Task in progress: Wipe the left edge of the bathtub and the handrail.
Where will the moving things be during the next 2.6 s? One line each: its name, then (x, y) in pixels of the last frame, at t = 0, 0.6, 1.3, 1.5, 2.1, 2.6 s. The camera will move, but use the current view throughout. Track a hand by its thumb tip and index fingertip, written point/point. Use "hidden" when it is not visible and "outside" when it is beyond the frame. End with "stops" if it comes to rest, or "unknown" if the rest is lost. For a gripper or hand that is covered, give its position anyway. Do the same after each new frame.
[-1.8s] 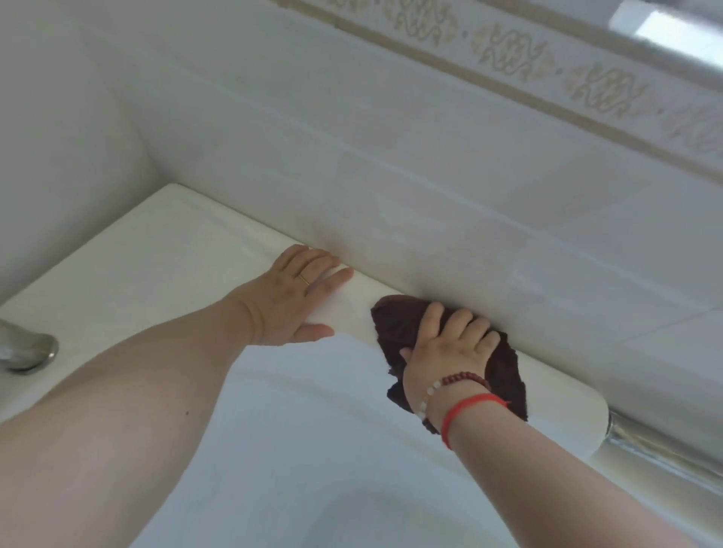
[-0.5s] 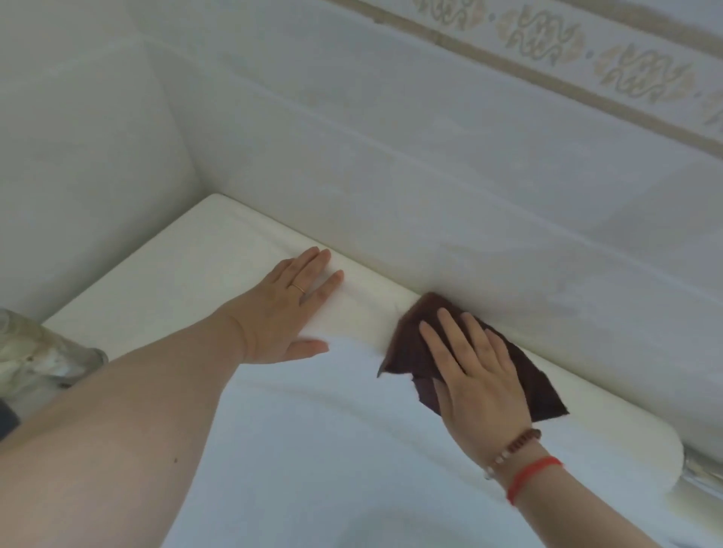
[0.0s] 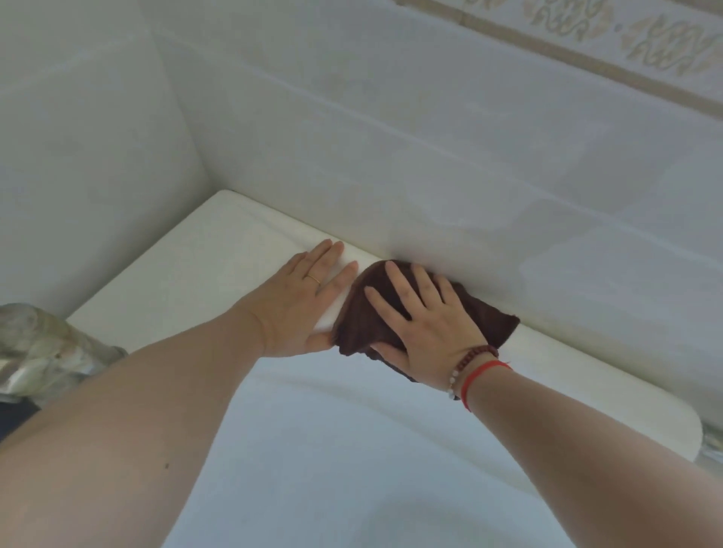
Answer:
dark brown cleaning cloth: (420, 316) (417, 319) (374, 300) (375, 301) (380, 305) (384, 306)
left hand: (340, 334)/(340, 272) (295, 335)/(294, 253) (301, 333)/(296, 258) (300, 333)/(295, 257) (51, 268)/(134, 237) (38, 144)/(65, 166)
right hand: (380, 341)/(386, 303) (368, 339)/(376, 298) (334, 338)/(325, 257) (330, 333)/(324, 255) (362, 393)/(324, 267) (360, 394)/(340, 278)

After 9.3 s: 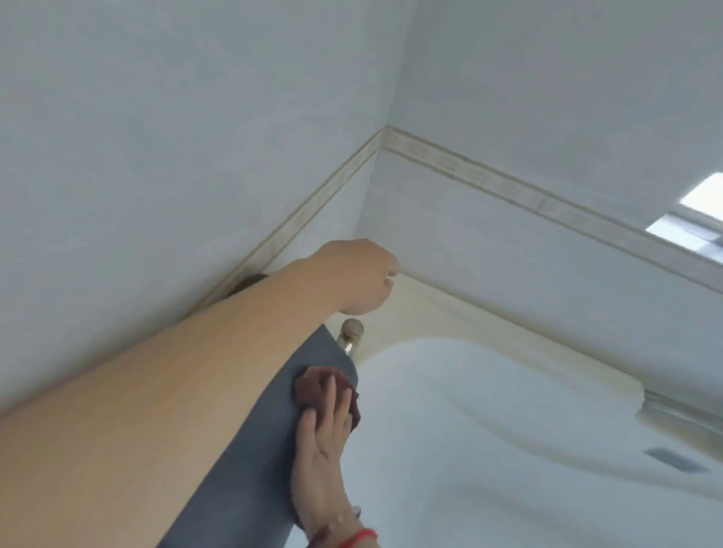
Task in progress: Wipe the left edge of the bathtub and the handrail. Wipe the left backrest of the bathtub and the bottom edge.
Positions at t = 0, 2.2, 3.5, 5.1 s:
dark brown cleaning cloth: (325, 401) (235, 533) (254, 541) outside
left hand: (386, 268)/(392, 265) (156, 454)/(190, 438) (226, 417)/(220, 414) (230, 408)/(226, 402)
right hand: outside (217, 486)/(263, 436) (270, 511)/(300, 471) outside

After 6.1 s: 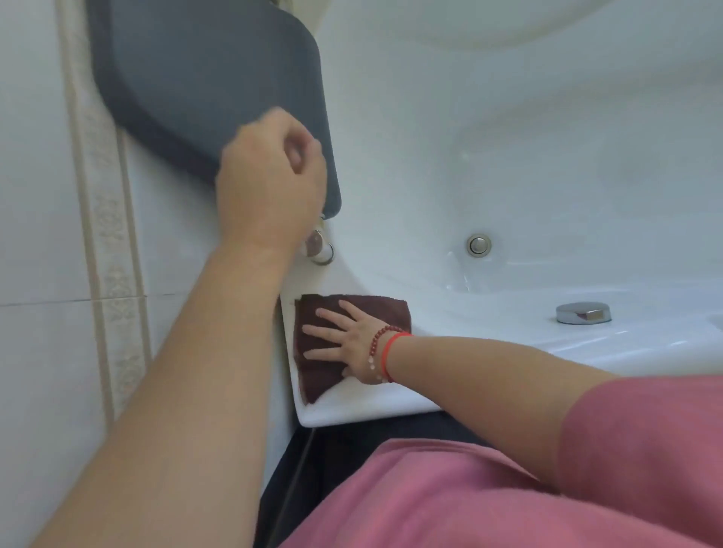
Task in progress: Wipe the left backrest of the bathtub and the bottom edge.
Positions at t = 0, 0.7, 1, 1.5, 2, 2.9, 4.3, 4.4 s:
dark brown cleaning cloth: hidden (341, 329) (337, 375) (339, 383) (364, 383) (441, 376) (467, 377) (486, 371)

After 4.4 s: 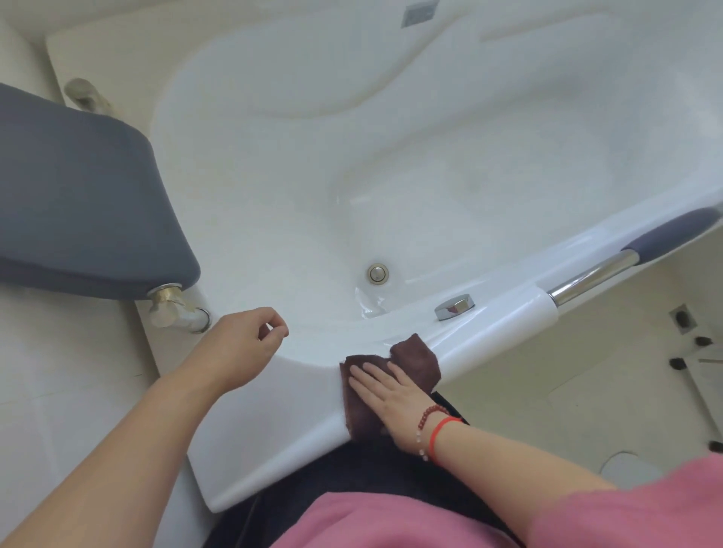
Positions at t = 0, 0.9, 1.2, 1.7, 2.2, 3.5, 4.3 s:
dark brown cleaning cloth: (387, 384) (433, 362) (423, 374) (422, 374) (430, 373) (460, 349) (487, 335)
left hand: (280, 324)/(285, 338) (399, 299)/(402, 310) (415, 302)/(415, 312) (425, 294)/(429, 302) (454, 288)/(456, 296) (490, 278)/(496, 286) (517, 264)/(519, 265)
right hand: (387, 436)/(357, 379) (404, 390)/(388, 344) (407, 399)/(393, 344) (410, 394)/(394, 344) (406, 390)/(398, 343) (432, 363)/(417, 325) (464, 349)/(449, 313)

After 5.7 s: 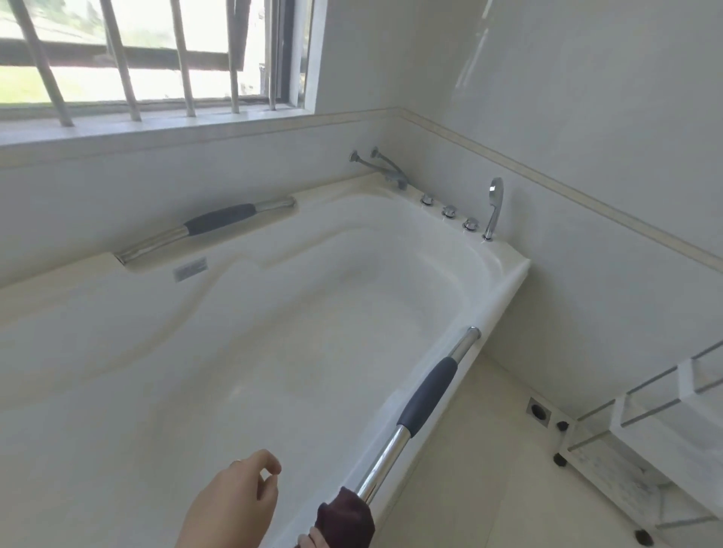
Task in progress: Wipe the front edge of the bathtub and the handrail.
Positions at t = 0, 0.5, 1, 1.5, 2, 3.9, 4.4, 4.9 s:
dark brown cleaning cloth: hidden hidden hidden (349, 523) (356, 516) hidden (390, 462) (418, 421)

